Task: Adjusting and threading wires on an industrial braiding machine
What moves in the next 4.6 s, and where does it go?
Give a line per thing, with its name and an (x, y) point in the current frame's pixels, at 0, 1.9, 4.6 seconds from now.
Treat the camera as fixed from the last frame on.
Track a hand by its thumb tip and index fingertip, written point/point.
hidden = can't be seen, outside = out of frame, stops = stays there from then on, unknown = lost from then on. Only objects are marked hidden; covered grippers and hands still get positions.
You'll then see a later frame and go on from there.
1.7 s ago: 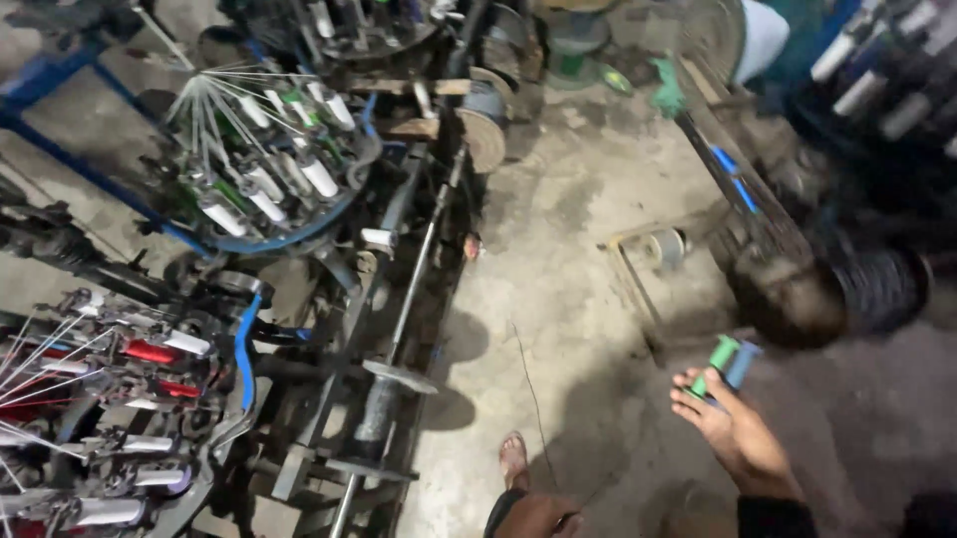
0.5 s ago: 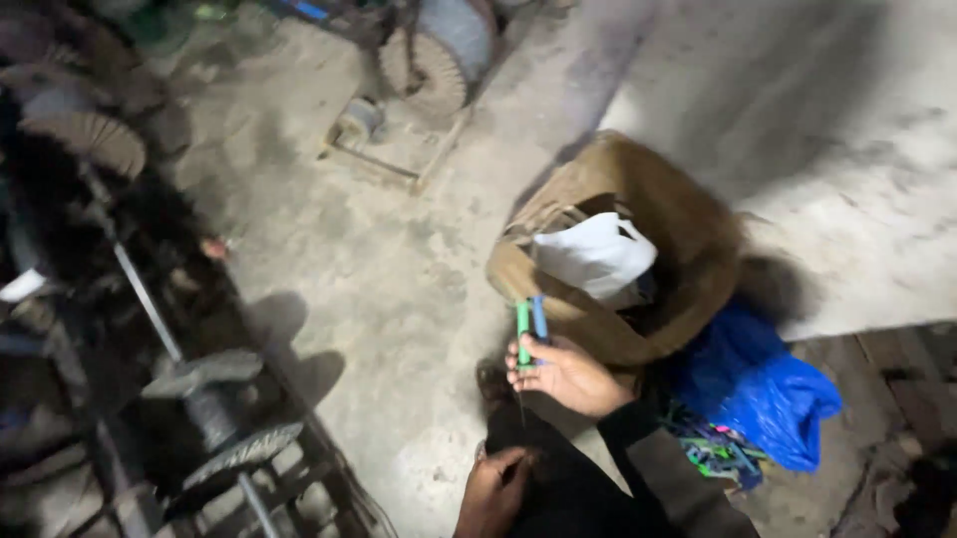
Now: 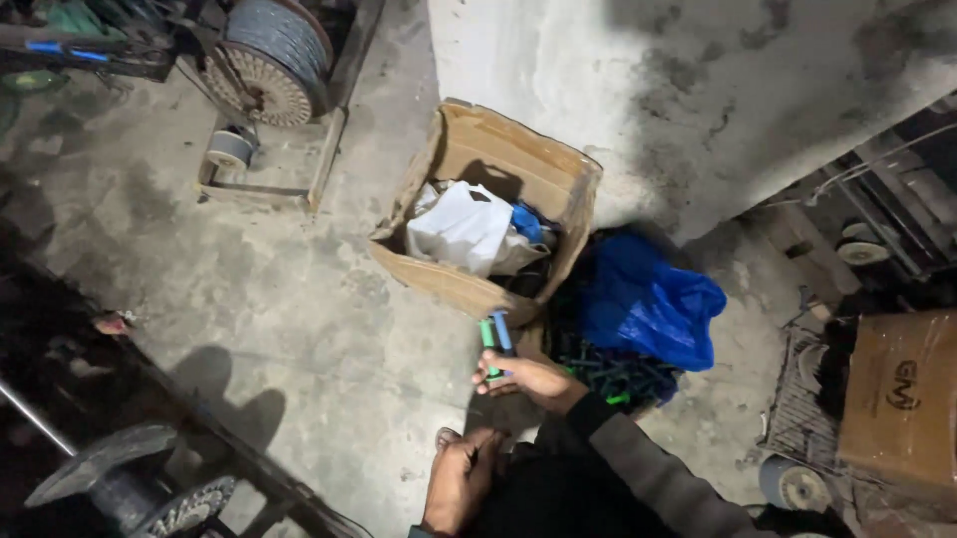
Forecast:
left hand: (499, 436)/(508, 447) outside outside
right hand: (487, 355)/(485, 365) outside (828, 410)/(814, 400)

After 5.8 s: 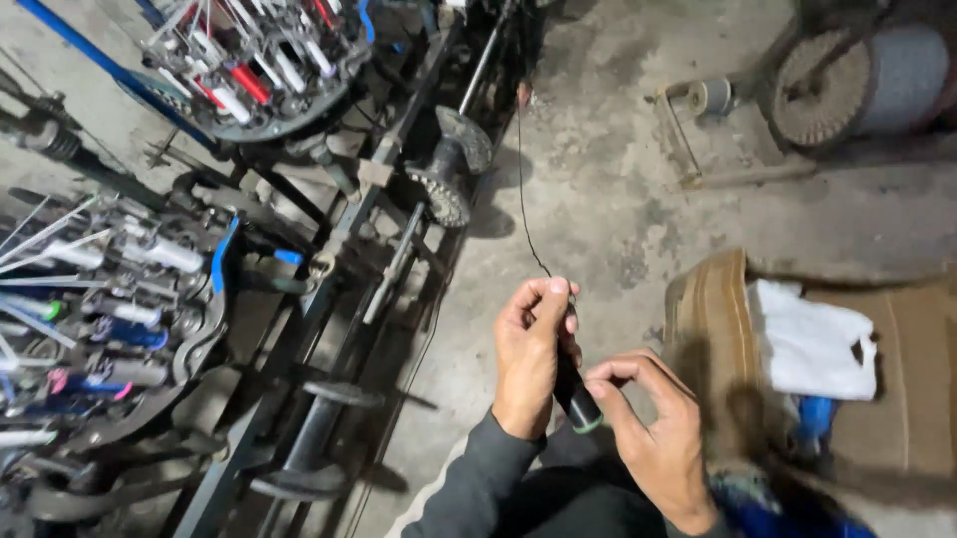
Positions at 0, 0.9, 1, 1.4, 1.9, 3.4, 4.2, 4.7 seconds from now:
green bobbin wound with black thread: (573, 392) (567, 141) (561, 107) (561, 72) (612, 66) (571, 37) (577, 27) (577, 35)
long black thread: (529, 236) (546, 34) (545, 9) outside outside outside outside outside
left hand: (562, 282)/(573, 302) (601, 65)/(607, 85) (594, 33)/(600, 54) outside/(587, 18) (641, 3)/(646, 19) outside outside outside
right hand: (596, 380)/(594, 388) (653, 57)/(640, 67) (595, 71)/(587, 65) (588, 77)/(588, 89) outside/(637, 25) (664, 6)/(658, 20) (609, 27)/(605, 46) (594, 51)/(599, 64)

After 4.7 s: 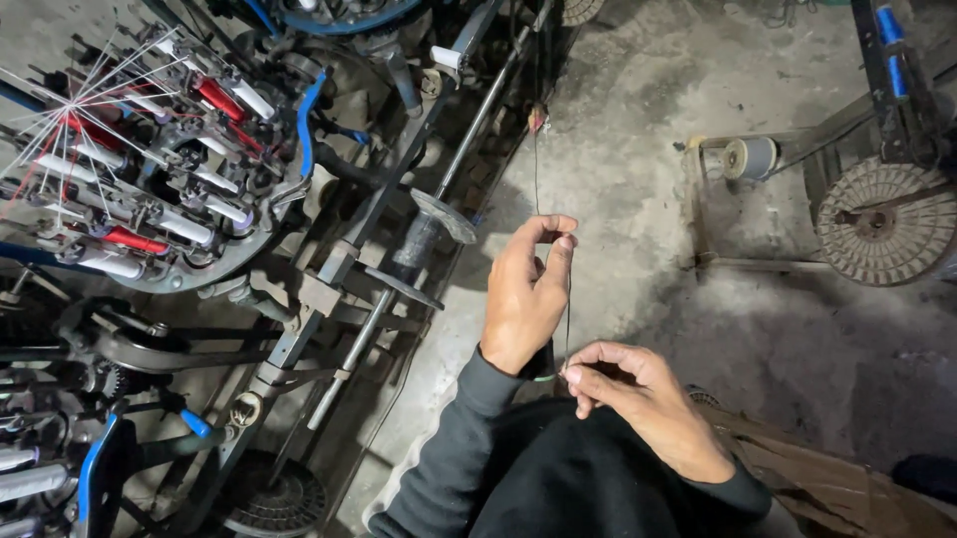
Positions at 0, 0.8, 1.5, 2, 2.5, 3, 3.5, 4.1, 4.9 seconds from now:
green bobbin wound with black thread: (541, 359) (550, 391) (558, 419) (534, 384) (529, 397) (528, 384) (503, 347) (621, 365) (593, 335)
long black thread: (537, 206) (554, 232) (549, 244) (549, 260) (550, 266) (547, 258) (558, 265) (583, 237) (573, 225)
left hand: (565, 239)/(575, 230) (584, 304)/(576, 339) (591, 342)/(594, 354) (567, 343)/(563, 323) (576, 363)/(584, 376) (572, 348)/(578, 359) (542, 305)/(543, 329) (679, 387)/(696, 353) (655, 341)/(654, 348)
right hand: (566, 369)/(570, 385) (600, 364)/(597, 386) (634, 393)/(630, 412) (642, 398)/(633, 424) (643, 388)/(628, 405) (588, 364)/(566, 362) (636, 378)/(630, 398) (704, 378)/(696, 367) (734, 347)/(688, 344)

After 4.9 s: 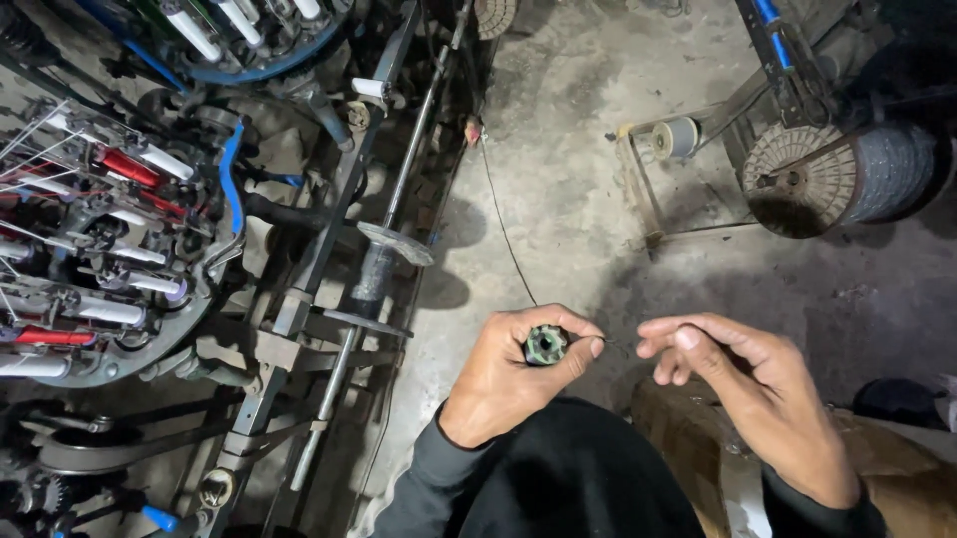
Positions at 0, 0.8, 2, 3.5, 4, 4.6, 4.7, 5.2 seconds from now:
green bobbin wound with black thread: (544, 347) (530, 329) (533, 331) (526, 338) (549, 359) (524, 336) (512, 326) (569, 349)
left hand: (603, 342)/(604, 349) (588, 321)/(589, 324) (581, 319)/(585, 312) (587, 325)/(585, 323) (591, 343)/(593, 341) (586, 330)/(580, 322) (563, 311)/(563, 319) (633, 346)/(628, 314)
right hand: (678, 332)/(637, 336) (628, 334)/(603, 353) (602, 336)/(614, 290) (606, 334)/(602, 324) (610, 340)/(607, 332) (632, 326)/(627, 332) (637, 324)/(634, 329) (630, 328)/(625, 330)

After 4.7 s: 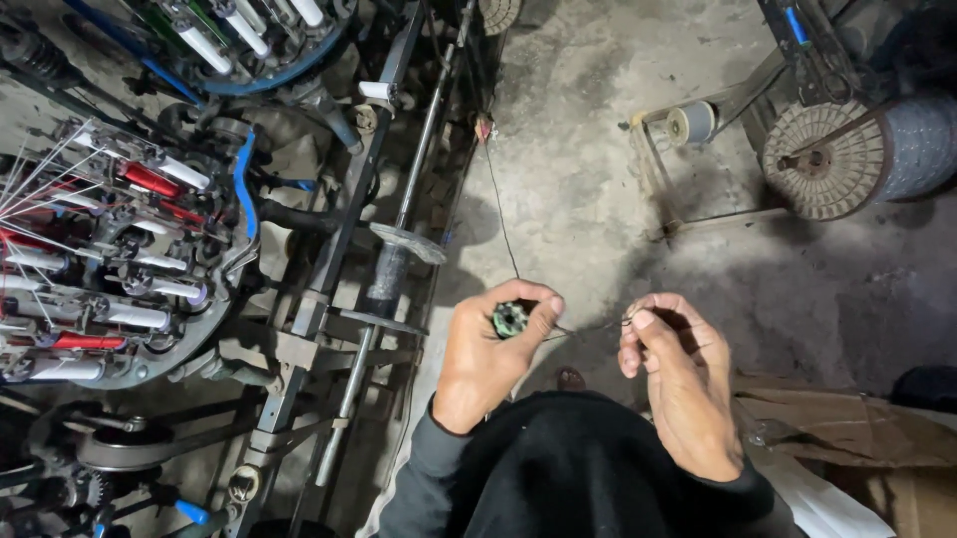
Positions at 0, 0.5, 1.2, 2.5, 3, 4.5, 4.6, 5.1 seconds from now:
green bobbin wound with black thread: (510, 318) (566, 339) (549, 325) (557, 335) (550, 330) (556, 334) stops
left hand: (560, 302)/(562, 310) (628, 334)/(625, 303) (597, 312)/(599, 316) (609, 329)/(609, 322) (613, 321)/(612, 320) (609, 322)/(607, 322) stops
right hand: (638, 313)/(636, 319) (631, 317)/(627, 320) (674, 308)/(676, 276) (615, 338)/(613, 345) (668, 314)/(664, 331) (622, 331)/(627, 326) (623, 330)/(628, 328) (629, 340)/(635, 337)

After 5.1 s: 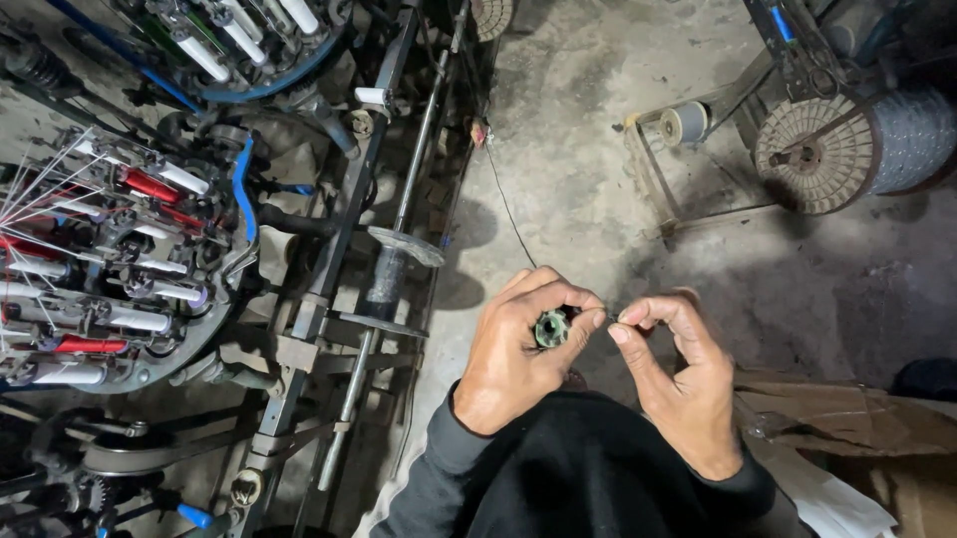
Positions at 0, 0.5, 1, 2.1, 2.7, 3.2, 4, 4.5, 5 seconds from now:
green bobbin wound with black thread: (550, 329) (541, 324) (551, 342) (528, 379) (563, 441) (555, 345) (468, 460) (293, 294) (325, 306)
long black thread: (510, 220) (508, 219) (514, 226) (553, 270) (580, 251) (538, 236) (489, 253) (439, 277) (395, 236)
left hand: (601, 314)/(599, 314) (590, 308)/(589, 303) (608, 326)/(607, 322) (506, 308)/(555, 337) (592, 382)/(581, 416) (521, 359)/(522, 332) (449, 430)/(458, 433) (272, 326)/(281, 294) (297, 315)/(308, 302)
right hand: (622, 327)/(628, 324) (640, 330)/(647, 332) (632, 333)/(639, 335) (649, 322)/(643, 324) (656, 346)/(654, 352) (582, 334)/(574, 334) (584, 289)/(579, 296) (442, 392)/(450, 402) (419, 356)/(435, 381)

